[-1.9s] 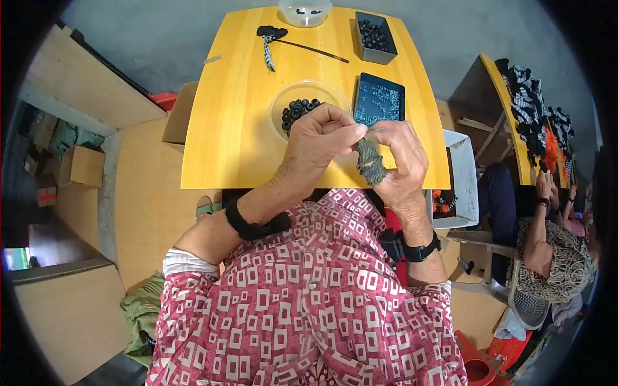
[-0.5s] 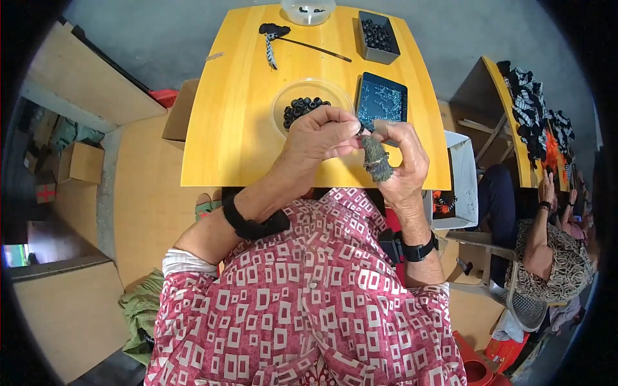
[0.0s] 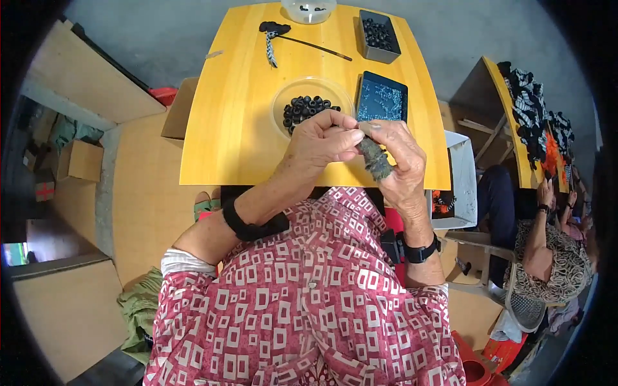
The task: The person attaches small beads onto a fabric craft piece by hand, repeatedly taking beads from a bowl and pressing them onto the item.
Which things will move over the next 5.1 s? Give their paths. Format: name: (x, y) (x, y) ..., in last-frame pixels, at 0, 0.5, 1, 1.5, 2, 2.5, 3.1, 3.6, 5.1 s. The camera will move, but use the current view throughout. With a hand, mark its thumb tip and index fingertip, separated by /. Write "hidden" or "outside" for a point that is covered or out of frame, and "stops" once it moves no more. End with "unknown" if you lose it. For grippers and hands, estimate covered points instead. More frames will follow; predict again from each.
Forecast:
round black plastic bead: (360, 131) (358, 133) (357, 136) (361, 132) (361, 138) (359, 136) (362, 139) (358, 141) (348, 132)
left hand: (355, 133)/(357, 127) (352, 135)/(354, 132) (347, 134)/(350, 134) (354, 139)/(359, 135) (351, 137)/(357, 134) (351, 133)/(358, 128) (355, 140)/(362, 137) (349, 142)/(356, 144) (347, 133)/(354, 129)
right hand: (362, 151)/(367, 128) (359, 154)/(365, 131) (357, 153)/(361, 127) (372, 141)/(366, 125) (360, 153)/(366, 131) (366, 151)/(376, 131) (367, 153)/(373, 133) (365, 156)/(370, 136) (357, 151)/(359, 137)

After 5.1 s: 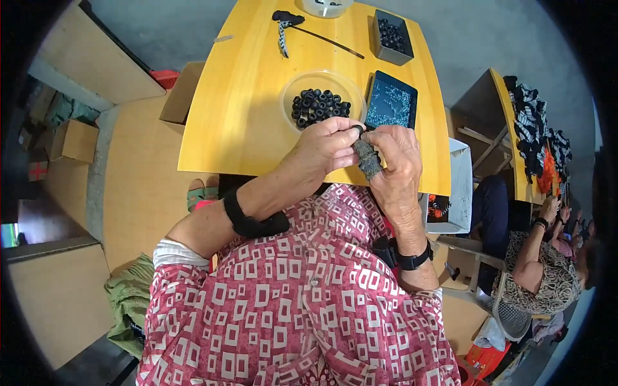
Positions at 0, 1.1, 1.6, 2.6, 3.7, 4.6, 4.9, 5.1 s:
round black plastic bead: (357, 130) (364, 135) (364, 136) (358, 126) (359, 141) (358, 143) (355, 144) (355, 151)
left hand: (357, 131)/(363, 127) (358, 141)/(365, 127) (353, 133)/(353, 131) (344, 122)/(352, 119) (352, 148)/(359, 134) (353, 149)/(357, 111) (349, 148)/(352, 111) (347, 155)/(353, 117)
right hand: (365, 150)/(369, 136) (377, 151)/(385, 140) (377, 146)/(380, 140) (368, 156)/(376, 141) (377, 151)/(383, 137) (365, 160)/(372, 145) (361, 161)/(371, 139) (353, 167)/(364, 145)

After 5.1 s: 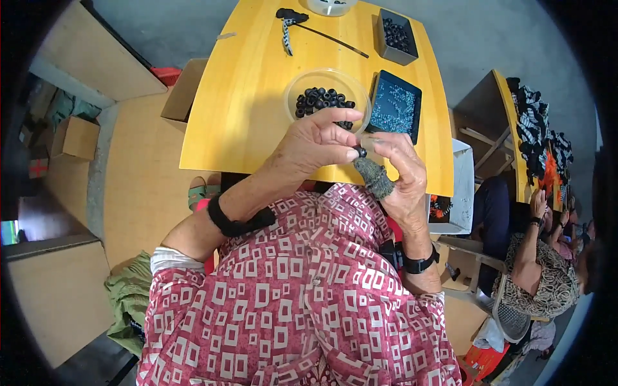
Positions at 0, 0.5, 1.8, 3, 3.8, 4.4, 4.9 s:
round black plastic bead: (360, 152) (347, 159) (288, 119) (285, 115) (291, 121) (299, 119) (348, 111)
left hand: (352, 155)/(358, 117) (337, 155)/(342, 151) (274, 119)/(287, 109) (272, 115)/(284, 107) (280, 120)/(291, 112) (288, 117)/(298, 108) (338, 111)/(349, 103)
right hand: (358, 167)/(370, 146) (350, 173)/(357, 153) (358, 117)/(342, 109) (329, 113)/(320, 106) (323, 114)/(319, 109) (331, 105)/(331, 102) (366, 130)/(369, 109)

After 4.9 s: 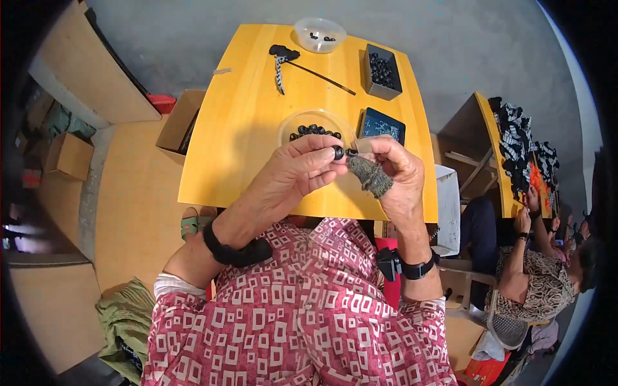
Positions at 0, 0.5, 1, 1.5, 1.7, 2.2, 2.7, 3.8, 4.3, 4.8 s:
round black plastic bead: (337, 152) (349, 162) (351, 167) (354, 171) stops
small black plastic insert: (351, 152) (359, 160) (363, 166) (364, 170) (363, 170) (359, 172) stops
left hand: (328, 152)/(338, 144) (337, 160)/(349, 152) (342, 167)/(352, 158) (344, 172)/(353, 163) (343, 172)/(353, 163) stops
right hand: (353, 169)/(356, 150) (361, 175)/(364, 161) (369, 176)/(370, 164) (370, 182)/(369, 168) stops

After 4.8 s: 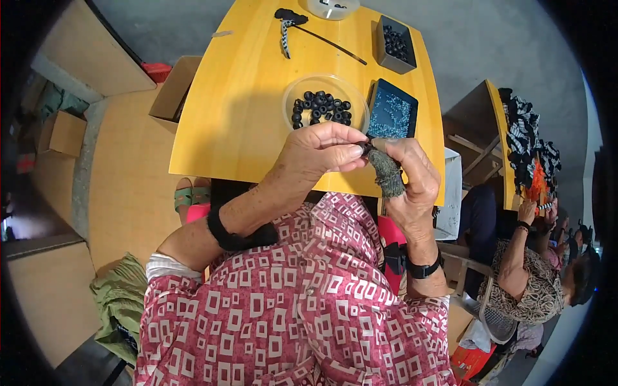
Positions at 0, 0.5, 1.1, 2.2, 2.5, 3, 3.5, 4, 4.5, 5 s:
round black plastic bead: (363, 149) (362, 148) (361, 148) (358, 152) (359, 156) (359, 158) (357, 161) (354, 181) hidden hidden
small black plastic insert: (370, 146) (370, 147) (368, 146) hidden hidden (366, 155) (363, 157) hidden hidden hidden
left hand: (357, 148)/(361, 139) (357, 148)/(361, 139) (354, 150)/(359, 140) (350, 155)/(355, 146) (353, 156)/(358, 146) (352, 158)/(357, 149) (350, 153)/(353, 154) (357, 171)/(357, 177) stops
right hand: (379, 161)/(382, 145) (379, 159)/(377, 147) (378, 159)/(380, 146) (362, 167)/(371, 148) (370, 168)/(375, 153) (357, 172)/(371, 158) (353, 168)/(372, 159) (357, 187)/(365, 174) (369, 189)/(368, 170) (365, 192)/(362, 168)

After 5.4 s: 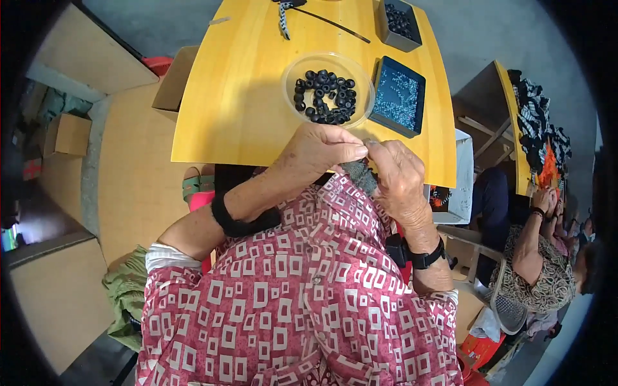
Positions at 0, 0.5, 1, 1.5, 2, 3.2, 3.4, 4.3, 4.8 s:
round black plastic bead: hidden (366, 155) hidden hidden hidden (366, 135) stops
left hand: (360, 149)/(362, 153) (359, 129)/(362, 136) (369, 126)/(382, 136) (347, 109)/(367, 119) (357, 104)/(381, 123) (359, 136)/(363, 130) (359, 136)/(363, 127) (362, 140)/(366, 135) (360, 139)/(365, 136)
right hand: (373, 165)/(371, 144) (373, 161)/(377, 142) (355, 162)/(349, 149) (350, 177)/(337, 148) (361, 159)/(366, 142) (385, 139)/(382, 127) (382, 140)/(379, 132) (388, 137)/(387, 131) (379, 150)/(382, 141)

